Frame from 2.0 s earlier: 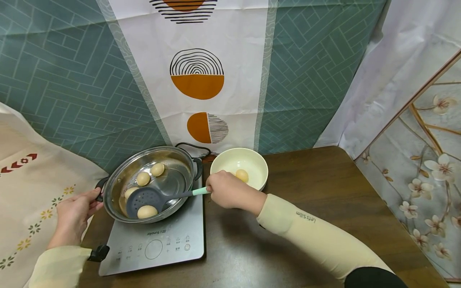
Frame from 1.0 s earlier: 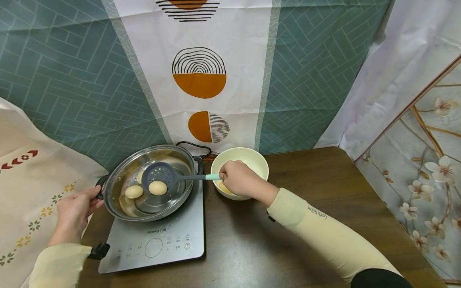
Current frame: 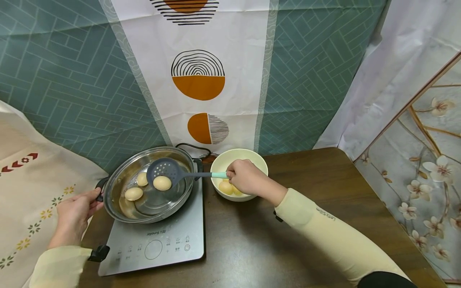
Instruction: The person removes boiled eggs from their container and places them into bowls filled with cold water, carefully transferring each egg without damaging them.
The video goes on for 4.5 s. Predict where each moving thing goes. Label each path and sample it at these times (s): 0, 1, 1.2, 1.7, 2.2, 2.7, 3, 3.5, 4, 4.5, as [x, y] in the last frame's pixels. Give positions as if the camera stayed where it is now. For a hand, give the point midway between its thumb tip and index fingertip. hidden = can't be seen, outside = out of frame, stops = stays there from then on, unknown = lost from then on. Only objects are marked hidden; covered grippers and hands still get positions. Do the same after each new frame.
gray slotted spoon with mint handle: [185, 174] [210, 162] [215, 160] [226, 157] [242, 157] [256, 162] [257, 163] [256, 164] [254, 161] [254, 158]
light brown boiled egg: [162, 183] [187, 167] [192, 164] [204, 160] [220, 159] [235, 163] [238, 165] stops
right hand: [227, 179] [252, 170] [257, 169] [267, 168] [282, 169] [292, 175] [292, 175] [291, 177] [291, 174] [292, 172]

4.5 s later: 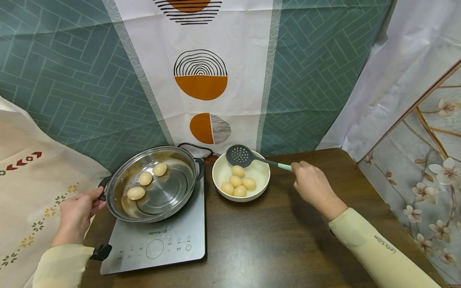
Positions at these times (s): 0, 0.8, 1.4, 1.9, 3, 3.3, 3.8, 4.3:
gray slotted spoon with mint handle: [256, 158] [257, 155] [241, 144] [203, 141] [181, 156] [181, 154] [177, 168] [175, 176]
light brown boiled egg: [160, 169] [160, 169] [160, 169] [160, 169] [160, 169] [160, 169] [153, 183] [154, 192]
right hand: [294, 173] [294, 170] [277, 162] [245, 156] [211, 160] [208, 161] [204, 168] [207, 175]

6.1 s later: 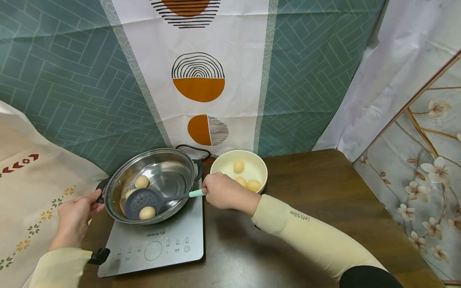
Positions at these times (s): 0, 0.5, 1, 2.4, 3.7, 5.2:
gray slotted spoon with mint handle: [165, 200] [165, 187] [177, 174] [205, 151] [240, 152] [246, 165]
light brown boiled egg: [147, 213] [145, 198] [158, 182] [186, 155] [224, 153] [228, 169]
right hand: [205, 196] [205, 186] [213, 180] [245, 162] [278, 168] [280, 178]

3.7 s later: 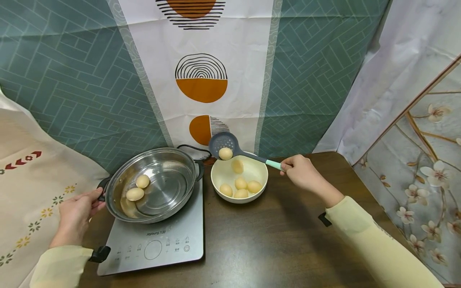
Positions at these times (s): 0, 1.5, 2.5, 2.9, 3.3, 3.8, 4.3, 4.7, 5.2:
gray slotted spoon with mint handle: [242, 153] [247, 166] [248, 166] [248, 164] [247, 162] [239, 156] [216, 149] [195, 155] [180, 164]
light brown boiled egg: [225, 154] [229, 169] [225, 179] stops
right hand: [279, 169] [281, 179] [283, 179] [283, 177] [283, 176] [275, 173] [254, 166] [233, 169] [217, 175]

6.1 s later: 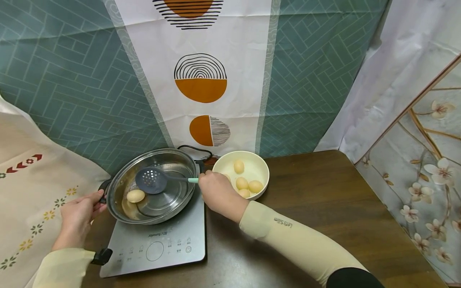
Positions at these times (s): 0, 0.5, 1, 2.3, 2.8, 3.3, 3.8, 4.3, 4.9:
gray slotted spoon with mint handle: [168, 179] [164, 182] [159, 190] [166, 201] [169, 195] [175, 187] [176, 186] [185, 177] [206, 162]
light brown boiled egg: [135, 196] [135, 200] [141, 209] [148, 214] [148, 206] [153, 196] [155, 195] [163, 184] [184, 166]
right hand: [202, 187] [197, 189] [196, 194] [207, 197] [209, 193] [217, 190] [219, 190] [226, 181] [248, 171]

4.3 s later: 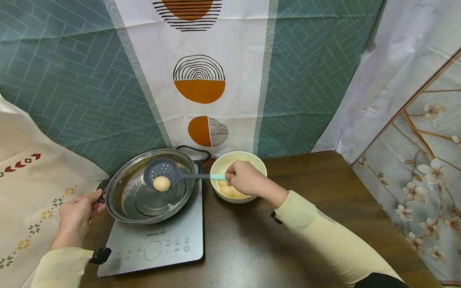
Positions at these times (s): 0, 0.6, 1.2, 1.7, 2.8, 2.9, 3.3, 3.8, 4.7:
gray slotted spoon with mint handle: [184, 176] [204, 161] [228, 153] [247, 155] [255, 165] stops
light brown boiled egg: [161, 183] [183, 166] [208, 155] [228, 156] [237, 167] [237, 168] [237, 171] stops
right hand: [224, 180] [246, 171] [268, 165] [285, 169] [291, 177] stops

